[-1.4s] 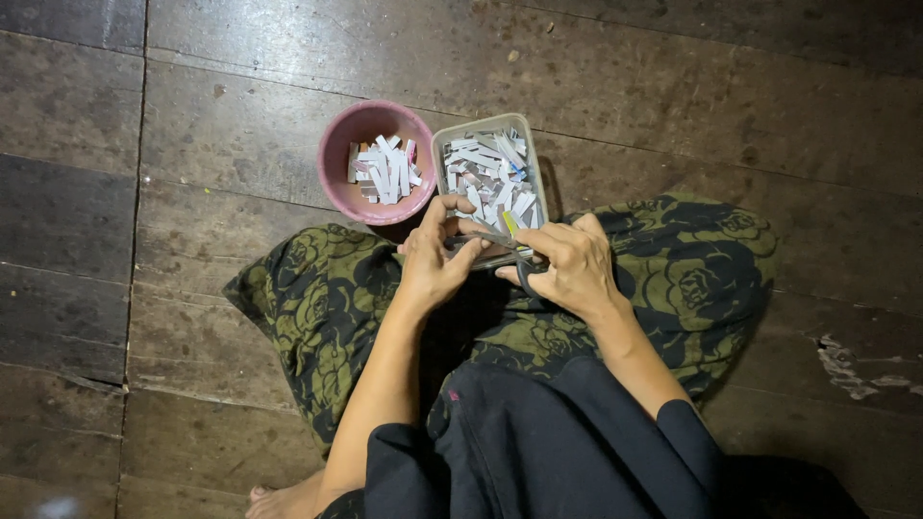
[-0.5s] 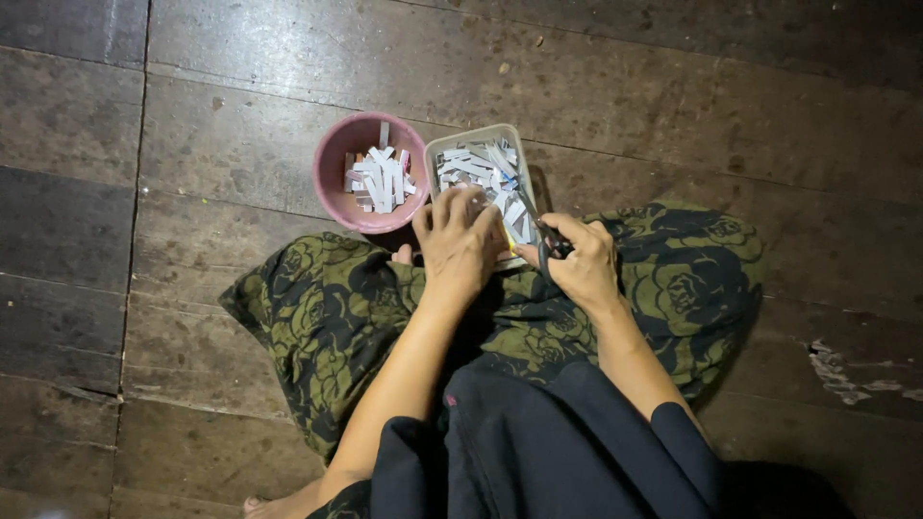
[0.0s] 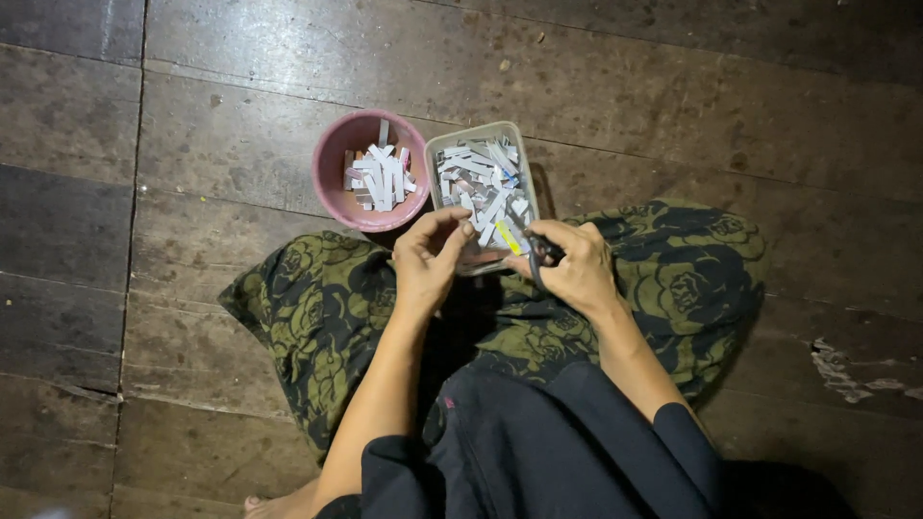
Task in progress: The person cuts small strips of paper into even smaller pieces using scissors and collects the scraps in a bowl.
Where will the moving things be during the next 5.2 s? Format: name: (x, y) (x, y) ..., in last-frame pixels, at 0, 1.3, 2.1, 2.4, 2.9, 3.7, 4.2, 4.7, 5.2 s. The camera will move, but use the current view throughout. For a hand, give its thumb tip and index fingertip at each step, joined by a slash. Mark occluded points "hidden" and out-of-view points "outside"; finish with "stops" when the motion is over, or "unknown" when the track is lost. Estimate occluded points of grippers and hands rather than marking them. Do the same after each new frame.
black-handled scissors: (528, 242) (509, 253) (515, 250) (512, 255) (512, 257) (519, 259) (522, 260) (508, 252) (505, 250)
small grey paper strip: (470, 221) (474, 235) (472, 231) (474, 241) (473, 241) (478, 231) stops
left hand: (470, 230)/(466, 215) (487, 244)/(463, 221) (487, 239)/(466, 216) (481, 251)/(471, 224) (476, 253)/(468, 225) (470, 235)/(459, 221) (470, 228)/(448, 218) (483, 236)/(469, 214) (482, 238)/(464, 217)
right hand: (511, 263)/(528, 233) (491, 278)/(510, 250) (499, 278)/(518, 248) (496, 282)/(513, 250) (499, 283)/(513, 254) (495, 286)/(505, 264) (499, 279)/(505, 261) (492, 279)/(511, 250) (490, 280)/(509, 251)

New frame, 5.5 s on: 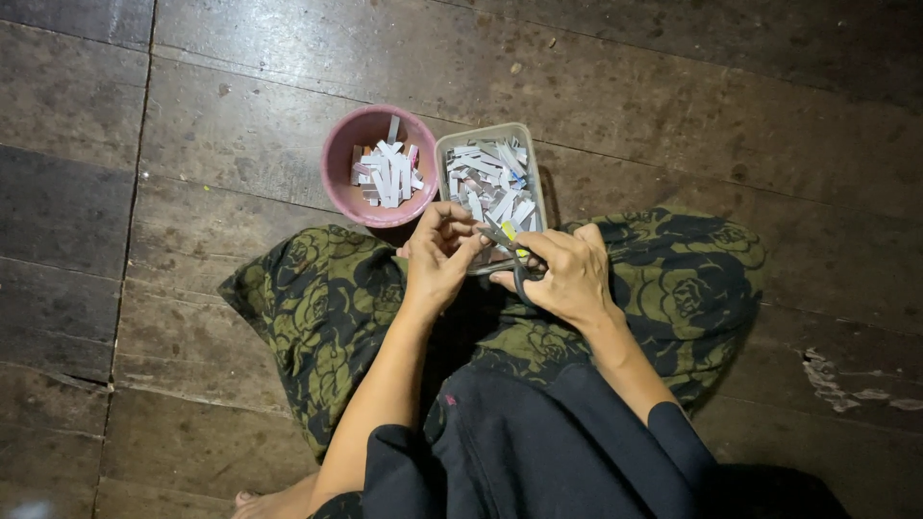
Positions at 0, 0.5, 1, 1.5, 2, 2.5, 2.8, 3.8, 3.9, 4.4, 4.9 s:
black-handled scissors: (511, 247) (511, 247) (511, 248) (517, 245) (520, 233) (522, 241) (521, 237) (520, 234) (522, 233) (548, 214) (548, 217)
left hand: (486, 236)/(468, 214) (491, 240)/(472, 220) (493, 241)/(474, 223) (498, 237)/(480, 220) (497, 224)/(477, 209) (489, 227)/(474, 199) (483, 230)/(476, 201) (488, 234)/(476, 204) (493, 230)/(477, 204) (488, 217)/(488, 211) (498, 225)/(492, 224)
right hand: (496, 278)/(517, 249) (495, 274)/(516, 248) (507, 275)/(512, 248) (508, 274)/(519, 245) (512, 257)/(525, 233) (508, 268)/(522, 239) (508, 268)/(522, 238) (505, 261)/(523, 237) (516, 253)/(525, 233) (527, 239)/(547, 216) (526, 241)/(547, 218)

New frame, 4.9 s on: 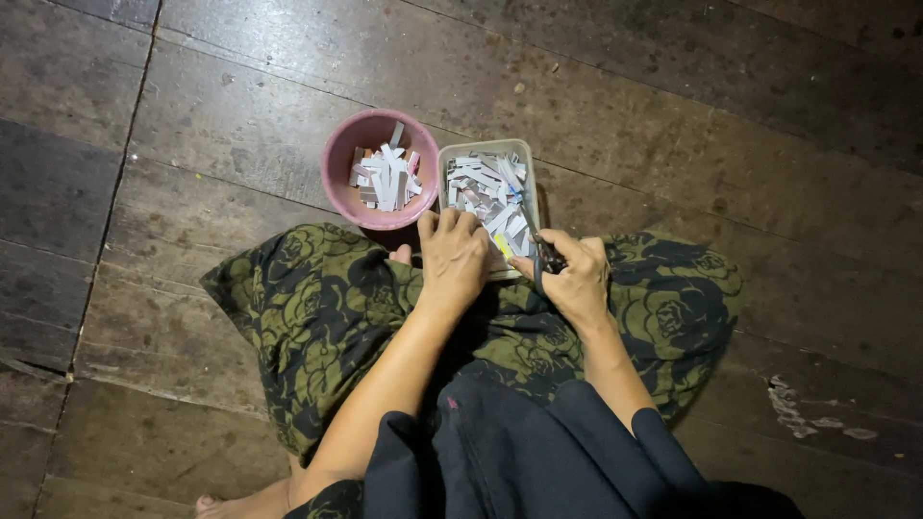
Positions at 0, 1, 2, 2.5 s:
black-handled scissors: (537, 242) (526, 256) (508, 261) (507, 261)
small grey paper strip: hidden (462, 221) (470, 243) (470, 242)
left hand: (485, 246)/(480, 245) (476, 236)/(460, 211) (485, 255)/(465, 224) (484, 256)/(464, 226)
right hand: (514, 263)/(535, 243) (506, 277)/(528, 251) (491, 289)/(509, 262) (489, 289)/(511, 263)

